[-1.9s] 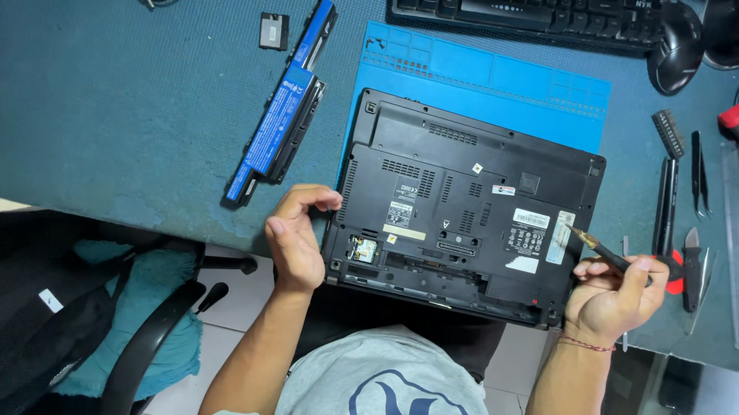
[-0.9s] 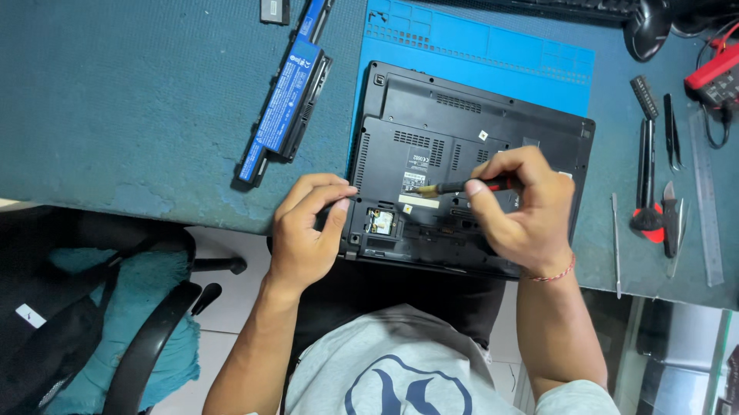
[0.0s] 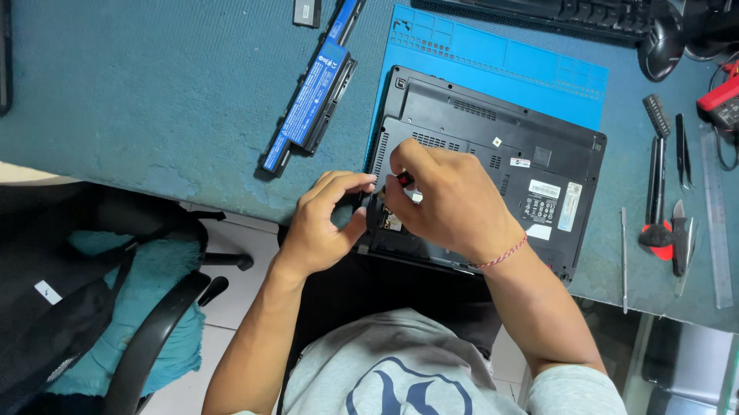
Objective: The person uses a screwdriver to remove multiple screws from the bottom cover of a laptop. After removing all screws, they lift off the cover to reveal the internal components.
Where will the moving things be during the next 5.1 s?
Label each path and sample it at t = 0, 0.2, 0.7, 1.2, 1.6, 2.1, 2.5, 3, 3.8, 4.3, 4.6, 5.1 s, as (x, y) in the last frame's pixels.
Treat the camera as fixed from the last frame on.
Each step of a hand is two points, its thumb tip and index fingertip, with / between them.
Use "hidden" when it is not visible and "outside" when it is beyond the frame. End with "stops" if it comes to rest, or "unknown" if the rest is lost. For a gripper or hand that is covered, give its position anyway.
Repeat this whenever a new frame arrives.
left hand: (365, 206)/(373, 179) (365, 204)/(374, 180) (364, 204)/(375, 182) (366, 202)/(369, 181) (362, 200)/(369, 180) (362, 198)/(369, 189) (366, 198)/(371, 186) (366, 196)/(371, 191) stops
right hand: (395, 178)/(397, 174) (388, 179)/(392, 173) (384, 179)/(393, 181) (371, 187)/(389, 192) (388, 200)/(378, 206) (370, 186)/(370, 184) (368, 184)/(376, 177) (371, 191)/(375, 188) (388, 218)/(362, 206) (390, 196)/(372, 194) (380, 188)/(381, 183) (381, 188)/(372, 185)

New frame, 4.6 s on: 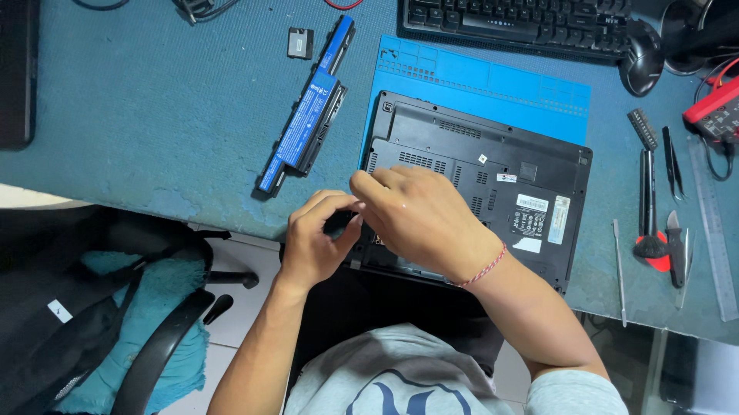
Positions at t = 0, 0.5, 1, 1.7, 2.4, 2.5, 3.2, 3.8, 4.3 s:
right hand: (366, 205)/(366, 200) (367, 204)/(358, 202) (373, 208)/(358, 205) (371, 209)/(360, 204) (368, 205)/(367, 202) (371, 203)/(369, 200) (428, 166)/(435, 166) (431, 176)/(434, 177) (429, 191)/(438, 181)

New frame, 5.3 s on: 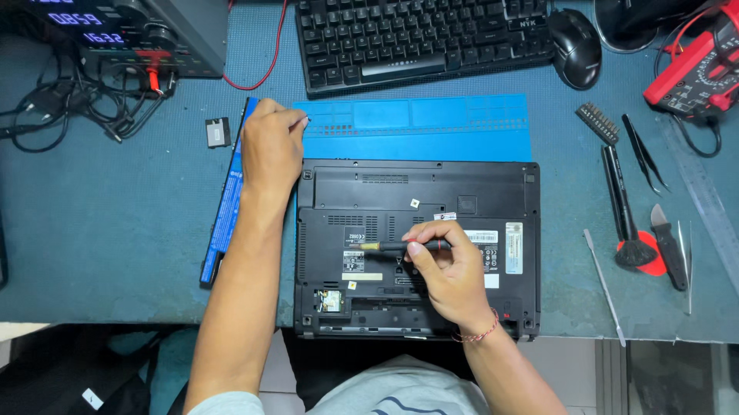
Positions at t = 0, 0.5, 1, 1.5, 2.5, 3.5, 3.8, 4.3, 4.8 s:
black and red screwdriver with brass tip: (400, 246) (412, 249) (380, 284) (353, 299) hidden hidden hidden hidden hidden
left hand: (301, 122)/(304, 117) (287, 226)/(292, 214) (344, 316)/(333, 291) (352, 313)/(337, 291) stops
right hand: (414, 242)/(420, 242) (440, 231)/(437, 240) (381, 273)/(400, 273) (343, 291)/(350, 298) (335, 296)/(344, 293) (341, 307)/(333, 316) (346, 312)/(344, 306) (339, 304)/(335, 303) (336, 303)/(339, 299)

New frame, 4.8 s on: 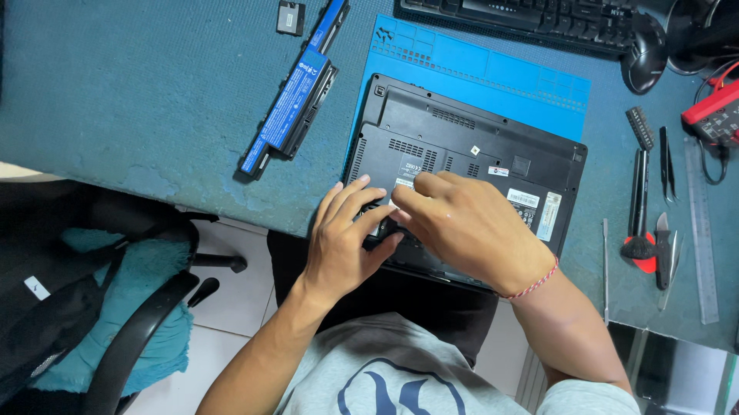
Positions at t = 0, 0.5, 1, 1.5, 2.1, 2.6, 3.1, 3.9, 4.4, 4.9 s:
black and red screwdriver with brass tip: hidden hidden hidden hidden (414, 210) (428, 208) (465, 207) (519, 186) (513, 189) (613, 215)
left hand: (401, 233)/(392, 212) (398, 234)/(392, 210) (400, 235)/(392, 212) (401, 234)/(394, 211) (402, 233)/(395, 212) (403, 232)/(394, 212) (411, 229)/(402, 211) (399, 39)/(400, 37) (395, 56)/(406, 48) (379, 172)/(371, 138)
right hand: (406, 214)/(411, 211) (412, 221)/(402, 217) (399, 214)/(405, 217) (404, 216)/(406, 215) (416, 212)/(418, 207) (429, 207)/(425, 194) (484, 191)/(484, 195) (534, 185)/(540, 189) (532, 189)/(541, 193) (610, 225)/(614, 211)

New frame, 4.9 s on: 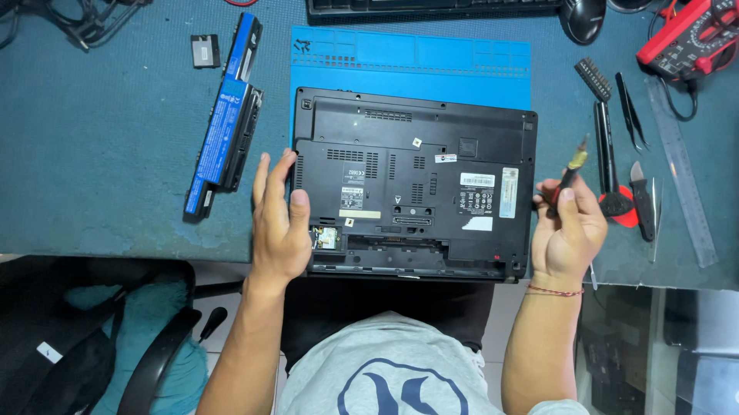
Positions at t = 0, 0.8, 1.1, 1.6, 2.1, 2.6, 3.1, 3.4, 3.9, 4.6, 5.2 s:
black and red screwdriver with brass tip: (568, 176) (565, 183) (567, 182) (561, 168) (624, 138) (606, 134) (582, 139) (579, 138) (575, 146) (571, 147) (565, 144)
left hand: (300, 191)/(295, 156) (361, 214)/(323, 160) (488, 276)/(487, 220) (516, 254)/(513, 200) (533, 246)/(522, 191) (530, 247)/(521, 192) (534, 244)/(523, 193) (536, 244)/(523, 194) (532, 244)/(522, 194) stops
right hand: (566, 187)/(569, 172) (566, 191)/(552, 180) (570, 192)/(555, 181) (561, 179)/(571, 169) (634, 133)/(660, 123) (606, 129)/(626, 112) (586, 132)/(600, 116) (577, 132)/(589, 114) (558, 138)/(585, 143) (550, 147)/(572, 145) (558, 134)/(572, 133)

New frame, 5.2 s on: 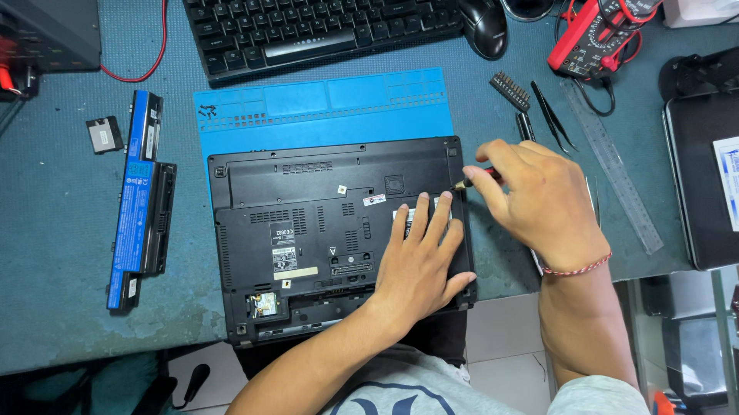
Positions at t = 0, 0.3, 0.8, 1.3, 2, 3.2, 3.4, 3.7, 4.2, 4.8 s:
right hand: (471, 169)/(485, 165) (484, 187)/(475, 173) (479, 169)/(500, 174) (501, 191)/(484, 180) (482, 180)/(483, 184) (483, 182)/(479, 178) (484, 184)/(479, 182) (482, 185)/(477, 187) (472, 170)/(484, 164) (466, 176)/(477, 163)

